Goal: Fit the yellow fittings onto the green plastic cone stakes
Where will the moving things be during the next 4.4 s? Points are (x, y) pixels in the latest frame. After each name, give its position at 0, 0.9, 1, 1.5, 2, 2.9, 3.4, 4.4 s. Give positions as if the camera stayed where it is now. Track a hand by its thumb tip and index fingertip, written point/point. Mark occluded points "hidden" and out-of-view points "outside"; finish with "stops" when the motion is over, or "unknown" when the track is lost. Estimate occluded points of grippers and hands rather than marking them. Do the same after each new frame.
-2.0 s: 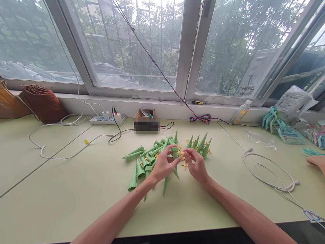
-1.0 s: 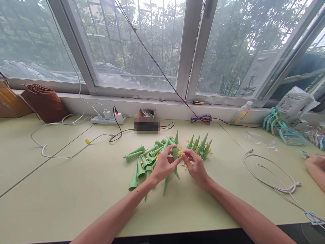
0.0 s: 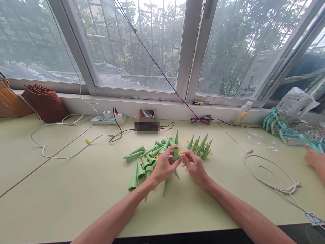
right hand: (183, 155)/(181, 158) (184, 154)/(184, 162) (184, 155)/(184, 162) (183, 156)/(182, 155) (182, 156)/(181, 156) (184, 154)/(185, 163) (183, 156)/(184, 164) (182, 157)/(182, 155)

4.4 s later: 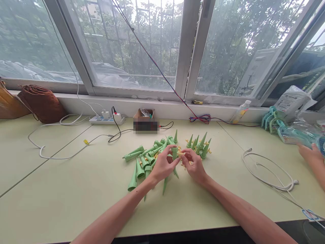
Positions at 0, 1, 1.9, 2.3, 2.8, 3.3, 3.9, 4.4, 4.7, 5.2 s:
right hand: (181, 156)/(181, 154) (183, 153)/(183, 161) (181, 156)/(180, 156) (182, 155)/(181, 161) (182, 156)/(181, 156) (182, 154)/(182, 159) (182, 155)/(182, 157) (182, 155)/(182, 156) (183, 154)/(182, 156) (184, 154)/(184, 159)

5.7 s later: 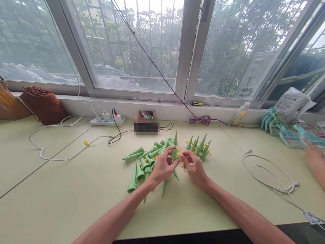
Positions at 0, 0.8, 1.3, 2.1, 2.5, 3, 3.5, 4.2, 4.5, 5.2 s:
green plastic cone stake: (174, 155) (176, 156) (176, 156) (175, 155) (175, 162) (173, 157) (177, 154) (188, 148) stops
left hand: (180, 159)/(178, 150) (180, 160)/(179, 150) (179, 160)/(179, 150) (181, 157)/(179, 150) (178, 152)/(178, 150) (172, 147)/(171, 147) (173, 148)/(174, 152) (175, 151)/(176, 152) stops
right hand: (182, 156)/(182, 158) (184, 155)/(184, 161) (183, 154)/(184, 161) (184, 154)/(183, 161) (183, 155)/(182, 162) (178, 162)/(178, 164) (181, 159)/(181, 156) (192, 151)/(190, 150) (190, 150)/(188, 149) (188, 150)/(186, 150)

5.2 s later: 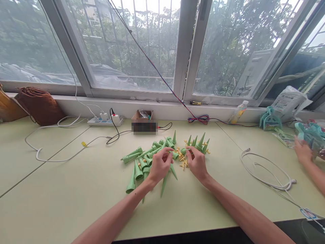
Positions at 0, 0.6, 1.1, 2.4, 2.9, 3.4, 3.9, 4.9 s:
left hand: (174, 153)/(175, 153) (175, 154)/(176, 154) (175, 155)/(177, 154) (174, 156)/(177, 155) (176, 158)/(179, 159) (176, 159)/(180, 158) (177, 159)/(180, 159) (178, 157)/(177, 153)
right hand: (187, 150)/(185, 150) (188, 149)/(186, 148) (185, 152)/(185, 145) (183, 155)/(180, 153) (178, 160)/(172, 157) (178, 162)/(173, 156) (180, 163)/(176, 160) (180, 160)/(178, 161)

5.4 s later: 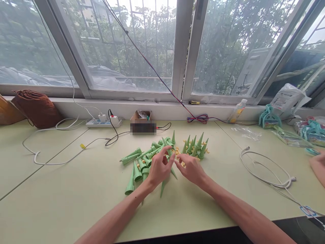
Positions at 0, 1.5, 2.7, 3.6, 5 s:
left hand: (175, 155)/(173, 150) (177, 156)/(175, 151) (177, 157)/(176, 152) (177, 158)/(176, 152) (179, 160)/(177, 152)
right hand: (176, 161)/(177, 161) (186, 159)/(186, 158) (183, 156)/(182, 159) (182, 157)/(179, 158) (181, 157)/(178, 158)

